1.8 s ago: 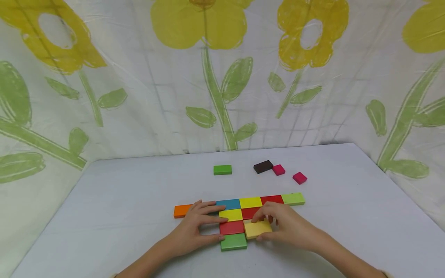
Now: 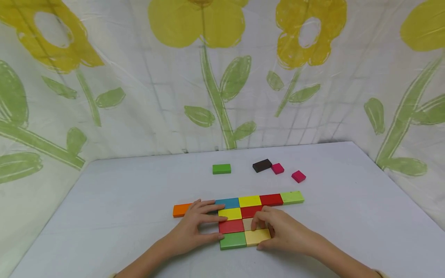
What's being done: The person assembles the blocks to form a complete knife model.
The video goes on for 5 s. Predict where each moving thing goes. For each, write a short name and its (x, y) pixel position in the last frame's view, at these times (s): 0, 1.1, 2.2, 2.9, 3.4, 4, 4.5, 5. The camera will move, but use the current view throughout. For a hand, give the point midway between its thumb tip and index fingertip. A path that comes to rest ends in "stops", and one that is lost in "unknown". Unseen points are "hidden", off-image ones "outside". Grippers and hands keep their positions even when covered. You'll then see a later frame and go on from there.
dark brown rectangular block: (262, 165) (262, 165) (262, 165) (262, 165) (262, 162) (266, 168) (270, 184) (273, 195)
right hand: (251, 239) (256, 188) (258, 158) (257, 165) (257, 163) (261, 170) (265, 186) (268, 195)

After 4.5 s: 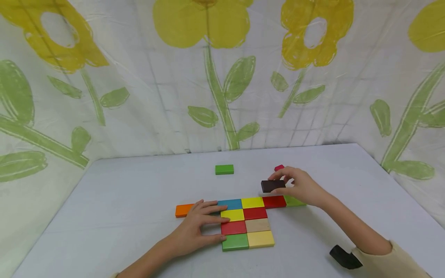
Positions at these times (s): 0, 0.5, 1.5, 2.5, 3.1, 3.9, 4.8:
dark brown rectangular block: (273, 186) (277, 197) (278, 207) (278, 211) stops
right hand: (268, 187) (271, 197) (272, 209) (272, 214) (273, 214) (273, 214) (273, 209)

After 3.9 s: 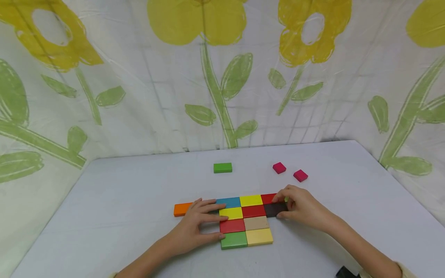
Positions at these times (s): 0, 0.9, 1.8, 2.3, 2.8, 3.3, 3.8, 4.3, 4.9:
green rectangular block: (222, 168) (222, 168) (222, 168) (222, 168) (222, 168) (222, 167) (226, 166) (234, 172) (255, 185)
right hand: (272, 212) (271, 207) (246, 178) (227, 167) (217, 165) (215, 169) (219, 167) (227, 173) (247, 186)

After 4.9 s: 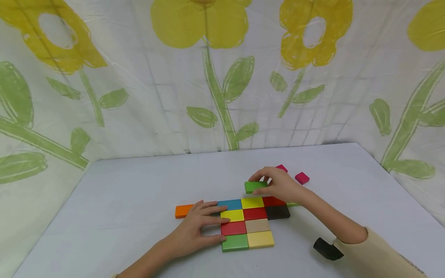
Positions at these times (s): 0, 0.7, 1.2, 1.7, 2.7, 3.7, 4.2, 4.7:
green rectangular block: (256, 187) (278, 205) (283, 217) (282, 222) stops
right hand: (249, 188) (269, 206) (273, 219) (271, 224) (271, 226) (298, 183) (299, 177) (302, 180)

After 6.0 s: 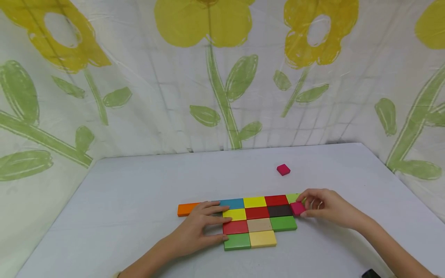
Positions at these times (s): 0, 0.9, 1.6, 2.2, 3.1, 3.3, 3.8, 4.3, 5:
small magenta square block: (283, 169) (283, 169) (283, 169) (283, 169) (284, 169) (285, 170) (290, 172) (292, 187) (286, 219)
right hand: (297, 210) (295, 213) (296, 209) (289, 177) (283, 169) (284, 170) (290, 173) (292, 189) (285, 222)

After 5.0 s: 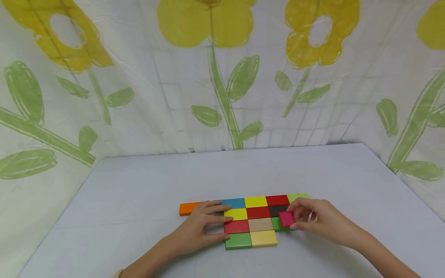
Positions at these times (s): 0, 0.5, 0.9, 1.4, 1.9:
small magenta square block: (286, 219) (282, 232) (283, 235) (283, 236) hidden
right hand: (286, 222) (284, 234) (284, 237) (283, 238) unknown

